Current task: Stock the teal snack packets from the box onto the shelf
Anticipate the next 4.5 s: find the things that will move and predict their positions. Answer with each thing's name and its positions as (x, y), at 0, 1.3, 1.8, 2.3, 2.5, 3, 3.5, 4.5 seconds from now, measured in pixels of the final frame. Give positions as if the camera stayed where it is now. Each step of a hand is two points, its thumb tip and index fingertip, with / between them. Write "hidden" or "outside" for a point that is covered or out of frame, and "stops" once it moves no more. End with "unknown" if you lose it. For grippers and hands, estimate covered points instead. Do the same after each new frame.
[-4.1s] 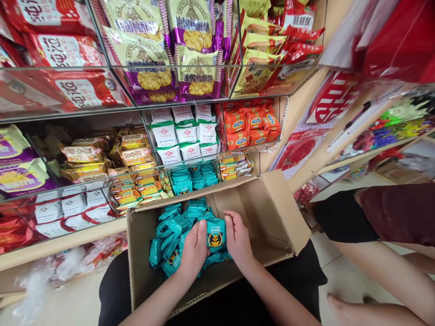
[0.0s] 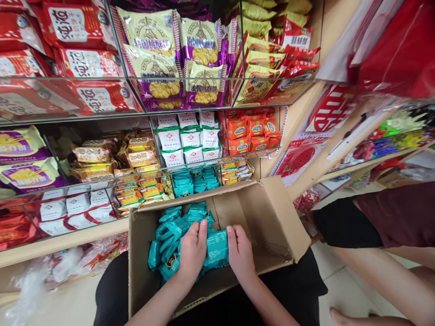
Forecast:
teal snack packets: (216, 248) (211, 183) hidden hidden hidden hidden hidden hidden
teal snack packets: hidden hidden hidden hidden hidden (219, 228) (214, 218) (213, 250)
left hand: (205, 221)/(203, 236) (212, 194)/(208, 185) (204, 173)/(205, 168) unknown
right hand: (231, 228)/(228, 238) (234, 235)/(232, 236) (228, 242)/(226, 243) (227, 240)/(226, 241) (228, 238)/(227, 239) (216, 228)/(216, 224) (217, 211)/(217, 217) (218, 242)/(219, 241)

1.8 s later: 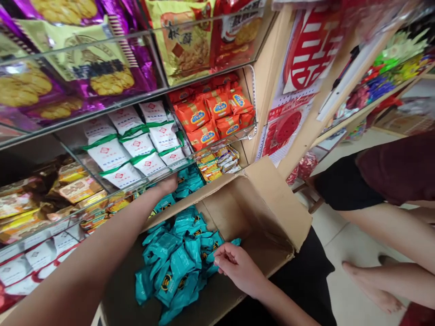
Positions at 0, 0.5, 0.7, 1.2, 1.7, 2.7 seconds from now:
teal snack packets: hidden hidden hidden (208, 238) (201, 228) (193, 286)
right hand: (216, 258)/(215, 260) (217, 254)/(216, 255) (217, 252)/(215, 253) (205, 240)/(205, 234) (203, 219)/(205, 225) (195, 275)/(200, 268)

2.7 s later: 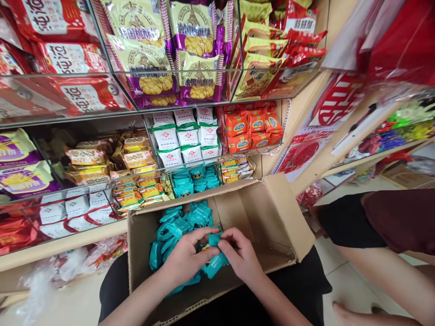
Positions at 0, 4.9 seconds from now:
right hand: (218, 245)/(220, 243) (243, 237)/(239, 237)

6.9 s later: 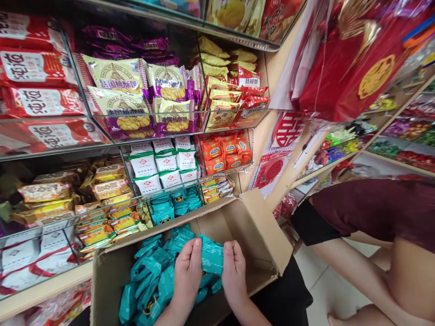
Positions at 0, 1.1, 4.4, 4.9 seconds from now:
left hand: (203, 242)/(203, 252) (210, 244)/(210, 236) unknown
right hand: (228, 242)/(225, 256) (217, 264)/(213, 257) (214, 269)/(212, 257) (199, 279)/(198, 257)

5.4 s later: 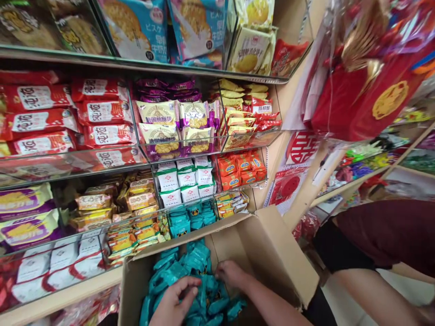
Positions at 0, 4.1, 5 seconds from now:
left hand: (198, 287)/(202, 284) (216, 282)/(225, 263) (224, 264)/(220, 271)
right hand: (219, 277)/(216, 279) (242, 282)/(240, 285) (243, 271)/(242, 266)

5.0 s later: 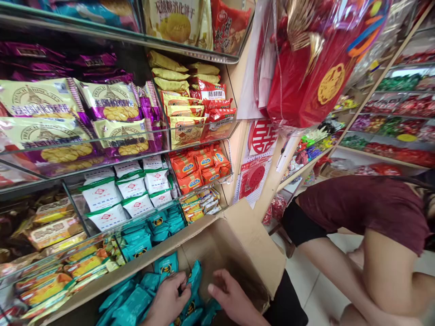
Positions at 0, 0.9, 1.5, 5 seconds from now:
teal snack packets: (193, 279) (205, 291) (196, 280) hidden
left hand: (191, 283)/(185, 293) (199, 273)/(201, 280) (191, 267)/(204, 265) (167, 221)/(168, 210)
right hand: (212, 286)/(211, 279) (215, 261)/(218, 278) (204, 291)/(199, 276) (210, 298)/(207, 303)

